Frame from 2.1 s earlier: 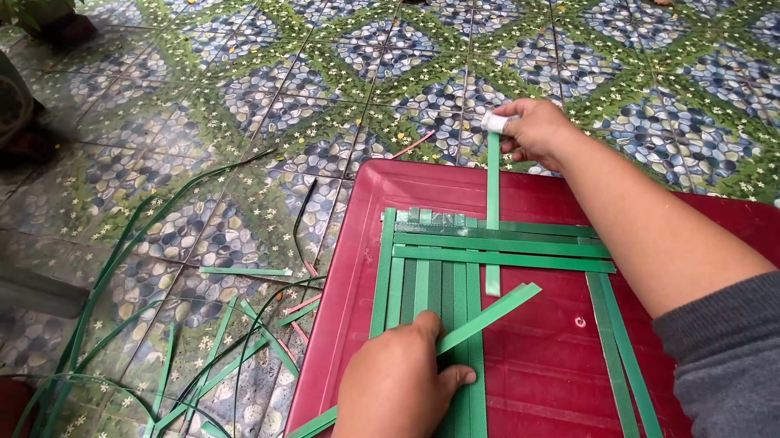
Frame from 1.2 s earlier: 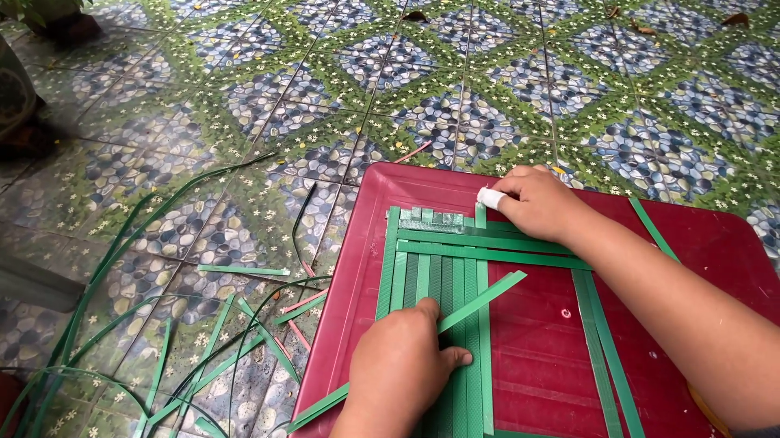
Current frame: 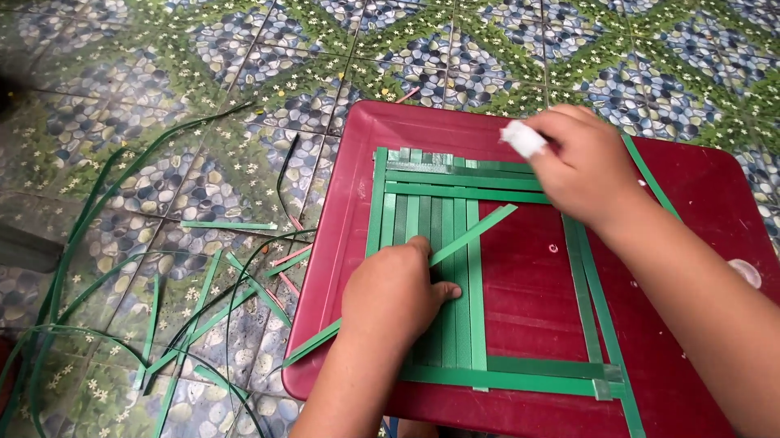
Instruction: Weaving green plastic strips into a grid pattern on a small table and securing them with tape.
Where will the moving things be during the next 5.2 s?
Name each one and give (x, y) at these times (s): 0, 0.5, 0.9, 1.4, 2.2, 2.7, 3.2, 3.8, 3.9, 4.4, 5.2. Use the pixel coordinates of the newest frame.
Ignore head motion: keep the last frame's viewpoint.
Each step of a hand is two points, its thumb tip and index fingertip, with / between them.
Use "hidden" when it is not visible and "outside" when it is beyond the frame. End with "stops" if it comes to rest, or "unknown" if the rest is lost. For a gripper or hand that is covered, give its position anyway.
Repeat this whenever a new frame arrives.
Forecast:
light green plastic strip: (475, 270) (477, 286) (482, 299) (494, 303) (495, 313) stops
green plastic strip: (434, 258) (456, 270) (461, 276) (463, 276) (539, 302) (525, 206) (501, 215) (487, 211) stops
green plastic strip: (436, 259) (459, 270) (464, 276) (466, 277) (537, 319) (355, 210) (357, 230) (359, 226) (358, 226) (364, 228) (365, 227)
left hand: (453, 297)/(423, 268) (482, 312)/(434, 289) (491, 322)/(444, 297) (491, 320)/(445, 298) (504, 317)/(542, 286) (345, 226)/(355, 226) (379, 261)/(353, 250) (377, 255)/(357, 237) (378, 254)/(358, 230) (377, 257)/(364, 230) (378, 257)/(365, 235)
right hand: (531, 146)/(518, 133) outside/(486, 401) (521, 436)/(494, 399) (519, 430)/(497, 393) (649, 293)/(619, 277) (669, 252)/(646, 232) (631, 233)/(614, 220) (617, 243)/(607, 204) (612, 248)/(599, 218) (558, 266)/(545, 232) (545, 257)/(542, 222)

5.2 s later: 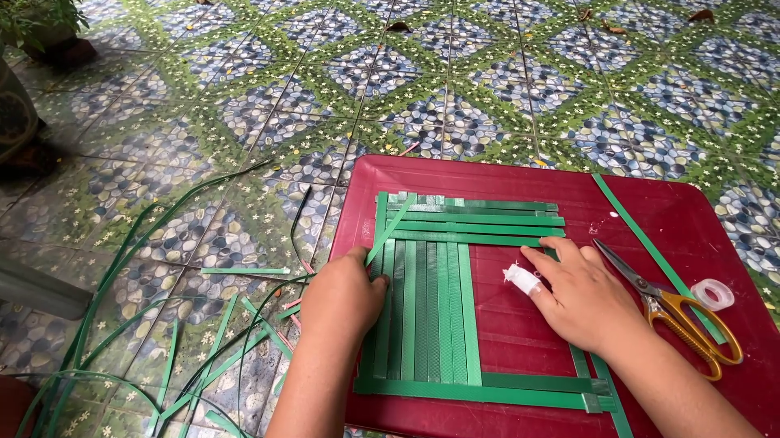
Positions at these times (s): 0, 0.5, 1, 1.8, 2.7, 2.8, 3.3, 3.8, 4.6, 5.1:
green plastic strip: (473, 238) (470, 237) (501, 240) (487, 238) (481, 231) (480, 235) (476, 233) (478, 233) (469, 233) (463, 234)
left hand: (380, 283)/(369, 265) (385, 276)/(369, 253) (385, 281)/(374, 251) stops
right hand: (529, 279)/(527, 250) (541, 279)/(529, 246) (438, 274)/(435, 221) (421, 271)/(424, 220) (418, 281)/(414, 236) (419, 283)/(413, 238) (411, 286)/(413, 237) (411, 285)/(414, 235) (485, 250)/(509, 208) (482, 245)/(510, 202)

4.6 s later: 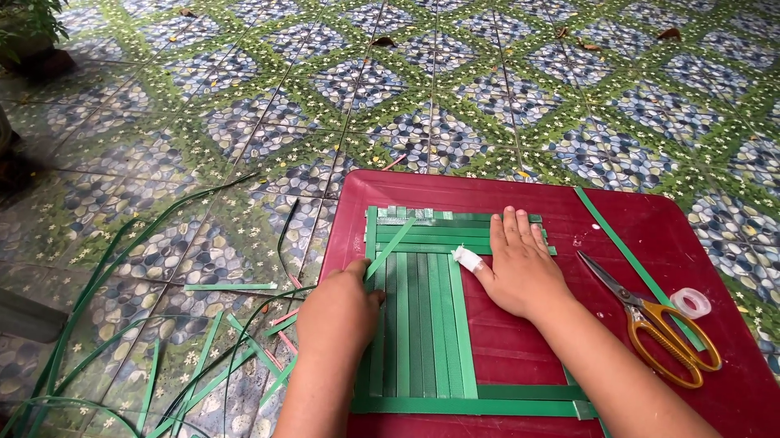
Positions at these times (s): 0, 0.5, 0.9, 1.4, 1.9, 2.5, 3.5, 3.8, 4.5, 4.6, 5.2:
right hand: (475, 264)/(497, 221) (472, 259)/(497, 216) (470, 258)/(493, 217) (472, 264)/(480, 227) (473, 262)/(480, 225) (476, 263)/(483, 224) (485, 259)/(488, 238) (485, 260)/(490, 251) (483, 264)/(484, 234) (478, 264)/(482, 226) (468, 262)/(481, 219)

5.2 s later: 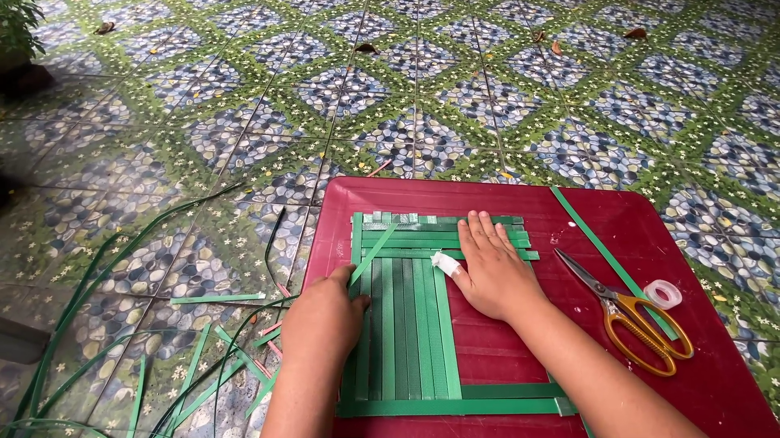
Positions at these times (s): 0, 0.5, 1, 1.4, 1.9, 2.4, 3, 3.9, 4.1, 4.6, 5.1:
green plastic strip: (353, 277) (353, 277) (354, 277) (353, 277) (354, 276) (353, 277) (354, 277) (354, 276) (354, 277) (354, 277) (422, 293)
left hand: (364, 300)/(349, 267) (364, 300)/(349, 266) (365, 300)/(350, 267) (364, 299)/(349, 267) (363, 301)/(348, 267) (365, 301)/(349, 267) (365, 300)/(350, 267) (364, 301)/(349, 268) (364, 300)/(349, 267) (365, 301)/(350, 267) (418, 313)/(420, 286)
right hand: (450, 263)/(461, 221) (451, 264)/(461, 220) (454, 261)/(464, 215) (460, 287)/(463, 253) (452, 293)/(456, 250) (445, 286)/(455, 249) (440, 267)/(455, 227) (440, 261)/(456, 216) (441, 264)/(456, 220) (441, 264)/(456, 220) (499, 265)/(480, 260)

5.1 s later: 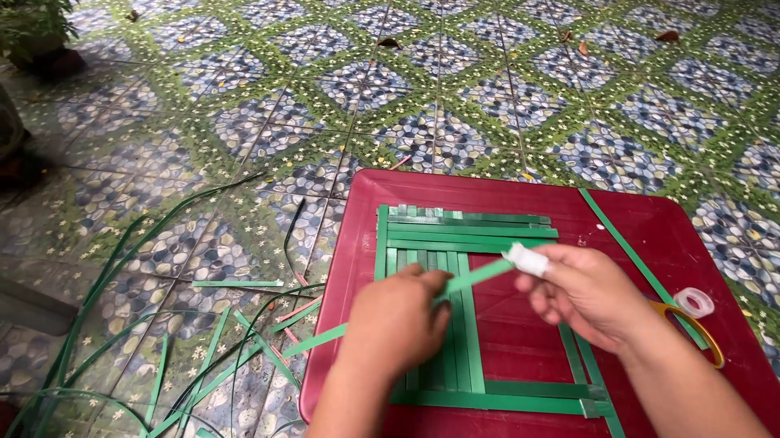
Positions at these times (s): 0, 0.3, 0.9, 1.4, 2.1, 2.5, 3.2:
green plastic strip: (448, 287) (482, 312) (501, 267) (479, 264) (464, 266) stops
left hand: (445, 306)/(447, 280) (469, 326)/(484, 300) (394, 287)/(356, 249) (394, 286)/(368, 251) (397, 280)/(367, 233) stops
right hand: (528, 264)/(507, 258) (569, 293)/(539, 289) (603, 275)/(593, 261) (566, 268)/(560, 255) (596, 285)/(572, 260) (592, 279)/(574, 253) (584, 275)/(574, 250)

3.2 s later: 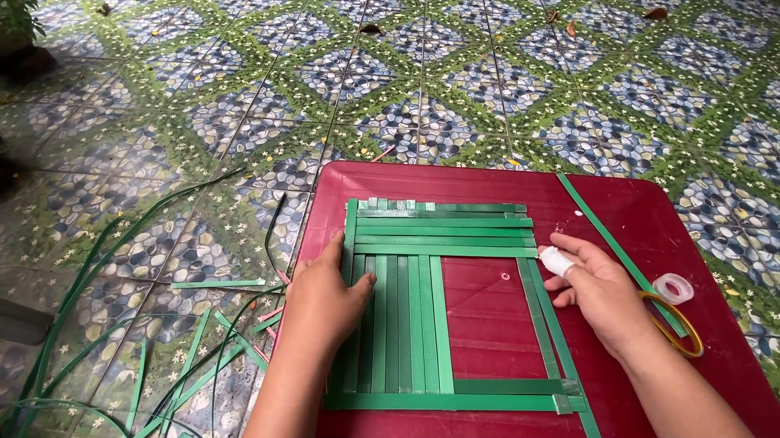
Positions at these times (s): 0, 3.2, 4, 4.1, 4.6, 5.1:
green plastic strip: (445, 251) (426, 242) stops
bundle of green plastic strips: hidden outside outside outside (503, 321) (316, 285)
right hand: (559, 264)/(550, 238) outside unknown

